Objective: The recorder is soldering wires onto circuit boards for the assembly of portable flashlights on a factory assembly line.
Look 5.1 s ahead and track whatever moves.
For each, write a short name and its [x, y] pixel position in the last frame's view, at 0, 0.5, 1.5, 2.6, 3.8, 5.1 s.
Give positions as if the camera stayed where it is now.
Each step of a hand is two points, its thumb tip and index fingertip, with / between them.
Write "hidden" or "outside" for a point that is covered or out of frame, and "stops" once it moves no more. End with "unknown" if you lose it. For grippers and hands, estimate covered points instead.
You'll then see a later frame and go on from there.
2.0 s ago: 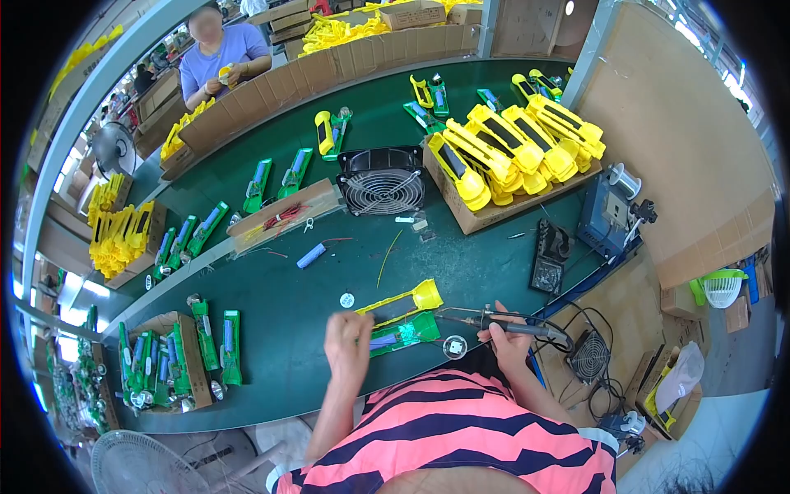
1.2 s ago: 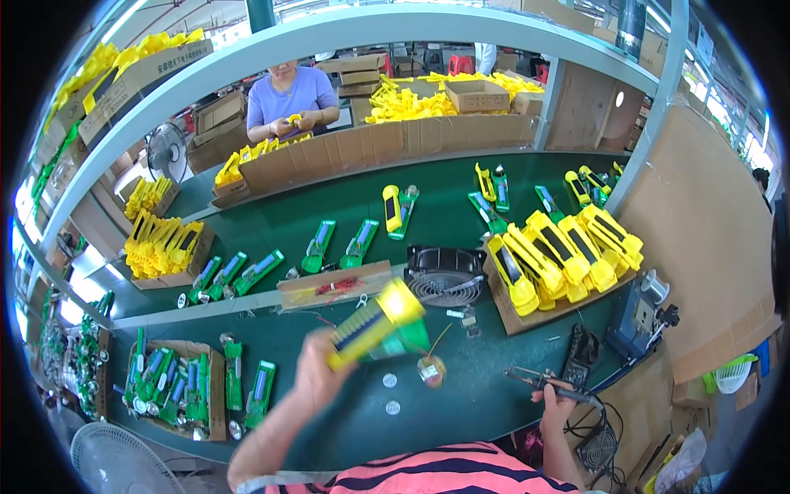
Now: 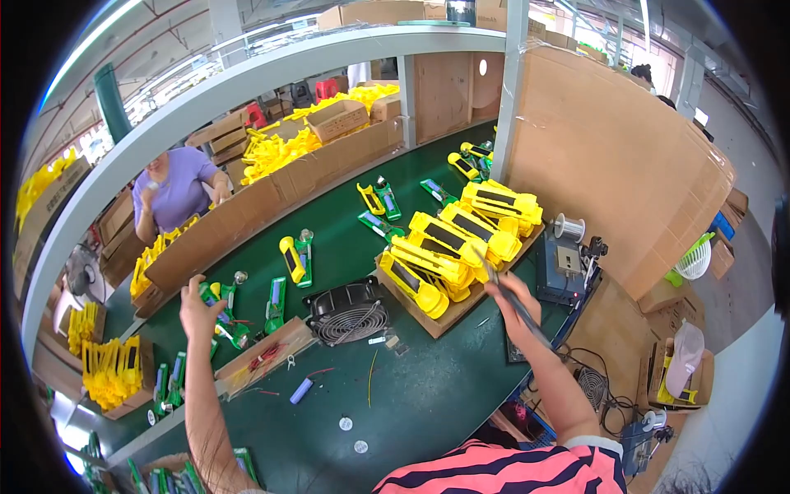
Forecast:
soldering iron: [512, 300] [485, 264] [460, 422] [446, 411] [464, 415] [464, 399]
green flashlight shell with battery and circuit board: [223, 317] [394, 454] [404, 458] stops
yellow flashlight shell with solar panel: hidden hidden [411, 431] [402, 435] [417, 432] [395, 436]
left hand: [223, 306]/[204, 281] [370, 459]/[347, 458] [374, 441]/[374, 438] [376, 440]/[380, 440] [395, 446]/[394, 440] [402, 437]/[402, 435]
right hand: [496, 301]/[498, 281] [471, 255]/[472, 243] [459, 428]/[448, 417] [433, 420]/[429, 416] [457, 431]/[456, 407] [450, 410]/[448, 406]

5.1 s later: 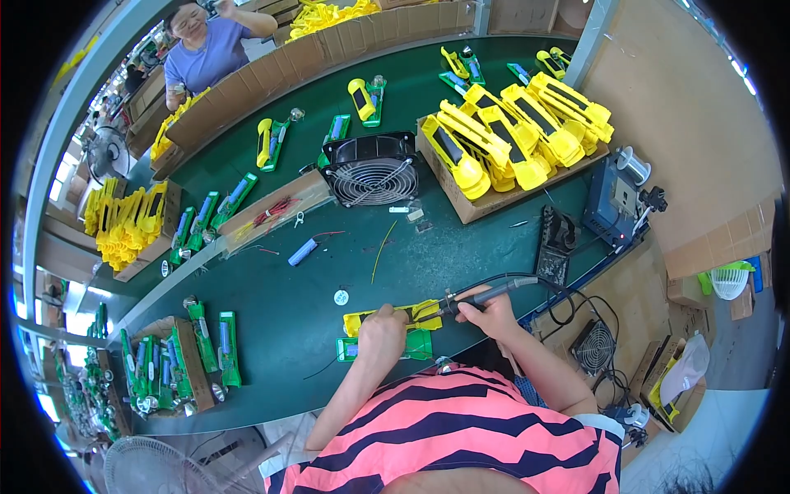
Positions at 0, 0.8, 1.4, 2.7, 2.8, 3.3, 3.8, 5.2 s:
soldering iron: [476, 299] [455, 333] [432, 327] [476, 337] [475, 335] [488, 331] [486, 333] [473, 334]
left hand: [401, 322]/[401, 321] [399, 324]/[400, 322] [392, 342]/[383, 329] [388, 347]/[386, 345] [388, 347]/[386, 345] [387, 345]/[386, 343] [388, 347]/[382, 338] [384, 361]/[392, 348]
right hand: [459, 307]/[457, 302] [441, 351]/[444, 318] [427, 355]/[424, 308] [454, 340]/[459, 326] [454, 339]/[458, 324] [470, 333]/[474, 317] [469, 335]/[471, 321] [453, 339]/[454, 330]

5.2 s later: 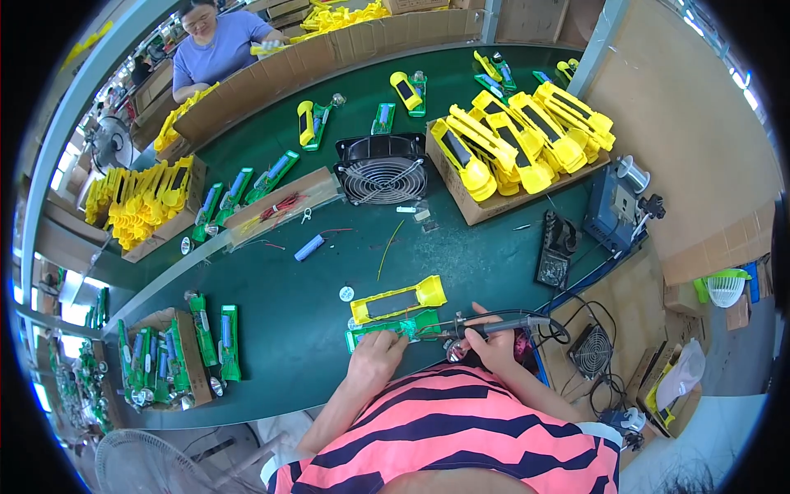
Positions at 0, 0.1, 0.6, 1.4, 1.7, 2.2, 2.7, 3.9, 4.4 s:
soldering iron: [484, 327] [483, 327] [485, 324] [529, 306] [536, 292] [542, 296] [533, 290] [487, 319] [465, 324]
green flashlight shell with battery and circuit board: [395, 330] [395, 330] [395, 330] [393, 334] [388, 317] [278, 130] [302, 130] stops
yellow flashlight shell with solar panel: [397, 301] [397, 301] [397, 301] [385, 318] [368, 304] [265, 130] [290, 128] stops
green flashlight shell with battery and circuit board: [235, 194] [235, 194] [235, 194] [235, 194] [235, 194] [235, 194] [257, 170] [399, 346] [389, 356]
yellow flashlight shell with solar panel: hidden hidden hidden hidden hidden hidden hidden [446, 287] [418, 315]
left hand: [397, 353]/[405, 339] [396, 352]/[404, 340] [397, 351]/[402, 341] [361, 338]/[351, 326] [354, 331]/[331, 320] [282, 155]/[261, 154] [260, 180]/[247, 168] [399, 347]/[401, 328] [381, 325]/[383, 321]
right hand: [465, 332]/[466, 323] [464, 332]/[464, 325] [471, 328]/[471, 315] [517, 303]/[521, 291] [522, 290]/[526, 283] [529, 292]/[533, 286] [518, 289]/[525, 273] [477, 315]/[481, 304] [452, 332]/[457, 310]

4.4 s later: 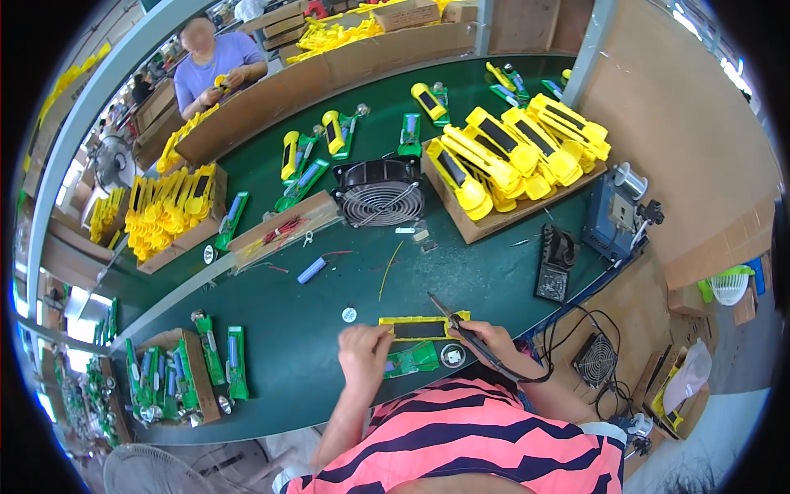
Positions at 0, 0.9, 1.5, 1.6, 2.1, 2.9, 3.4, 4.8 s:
soldering iron: [469, 335] [458, 321] [474, 333] [476, 332] [475, 330] [460, 328] [485, 317] [437, 351]
yellow flashlight shell with solar panel: [423, 327] [410, 334] [414, 334] [416, 334] [417, 335] [406, 335] [397, 342] [396, 340]
left hand: [388, 337]/[389, 334] [377, 339]/[384, 338] [377, 338]/[381, 339] [378, 336]/[380, 338] [376, 337]/[379, 339] [417, 358]/[422, 349] [405, 345]/[405, 344] [407, 345]/[402, 344]
right hand: [457, 344]/[460, 321] [440, 326]/[438, 321] [462, 338]/[463, 321] [463, 341]/[466, 320] [459, 348]/[466, 318] [447, 344]/[449, 315] [469, 327]/[466, 318] [430, 384]/[430, 335]

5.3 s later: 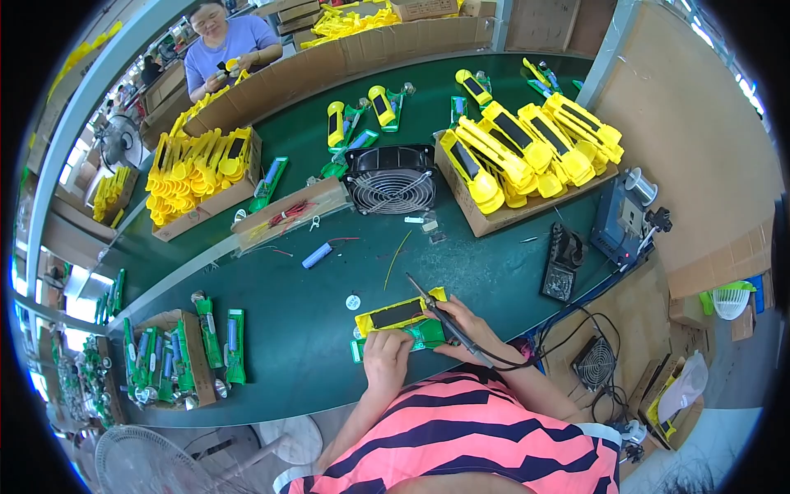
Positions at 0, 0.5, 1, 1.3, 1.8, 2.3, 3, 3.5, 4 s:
soldering iron: [449, 324] [492, 346] [488, 342] [486, 343] [472, 328] [481, 326] [494, 341] [491, 339] [486, 337]
left hand: [408, 345]/[408, 340] [404, 349]/[401, 347] [403, 350]/[400, 348] [403, 351]/[400, 350] [380, 341]/[375, 337] [385, 328]/[375, 311] [400, 361]/[402, 357] [404, 359]/[408, 350] [402, 358]/[406, 351]
right hand: [435, 350]/[431, 312] [478, 347]/[479, 338] [467, 344]/[467, 337] [465, 344]/[465, 337] [454, 331]/[455, 320] [462, 326]/[462, 317] [477, 343]/[478, 334] [473, 342]/[474, 334] [466, 342]/[467, 334]

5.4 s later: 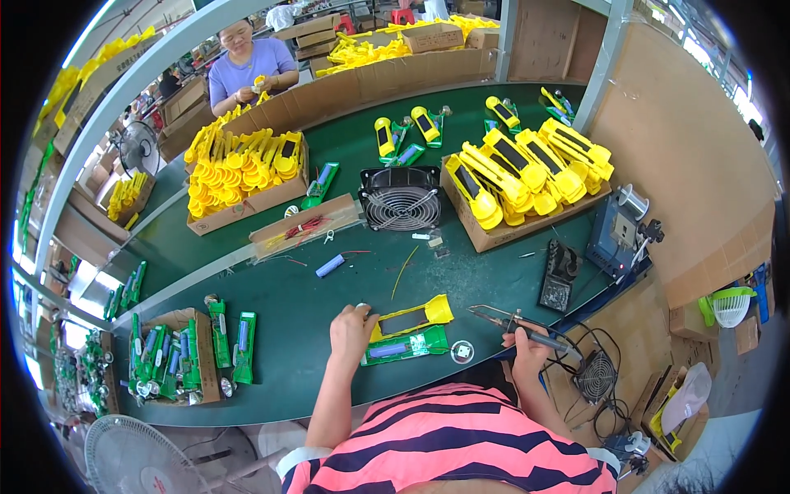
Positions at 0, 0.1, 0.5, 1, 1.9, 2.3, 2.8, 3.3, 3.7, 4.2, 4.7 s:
soldering iron: [528, 332] [529, 328] [534, 309] [538, 300] [546, 191] [544, 180] [509, 316] [475, 340] [467, 350] [461, 331] [461, 331]
green flashlight shell with battery and circuit board: [405, 347] [405, 347] [421, 351] [195, 230] [212, 244] stops
yellow flashlight shell with solar panel: [407, 320] [407, 318] [407, 342] [181, 237] [203, 248] stops
green flashlight shell with battery and circuit board: [244, 347] [244, 347] [244, 347] [244, 347] [244, 347] [252, 339] [379, 365] [392, 367] [400, 370] stops
yellow flashlight shell with solar panel: hidden hidden hidden hidden hidden hidden [442, 291] [434, 316] [421, 341] [413, 344] [413, 345]
left hand: [369, 320]/[367, 309] [368, 326]/[368, 315] [390, 373]/[383, 363] [201, 258]/[187, 265] [228, 304]/[213, 308] [261, 341]/[252, 318] [352, 352]/[343, 355] [418, 369]/[422, 362] [379, 341]/[379, 339] [385, 350]/[386, 349] [381, 351]/[388, 351]
right hand: [516, 330]/[520, 321] [518, 327]/[521, 318] [522, 305]/[524, 299] [530, 295]/[532, 290] [539, 194]/[544, 176] [528, 187]/[525, 171] [494, 307]/[497, 298] [468, 343]/[469, 325] [461, 355]/[457, 335] [445, 336]/[444, 332] [443, 336]/[442, 332]

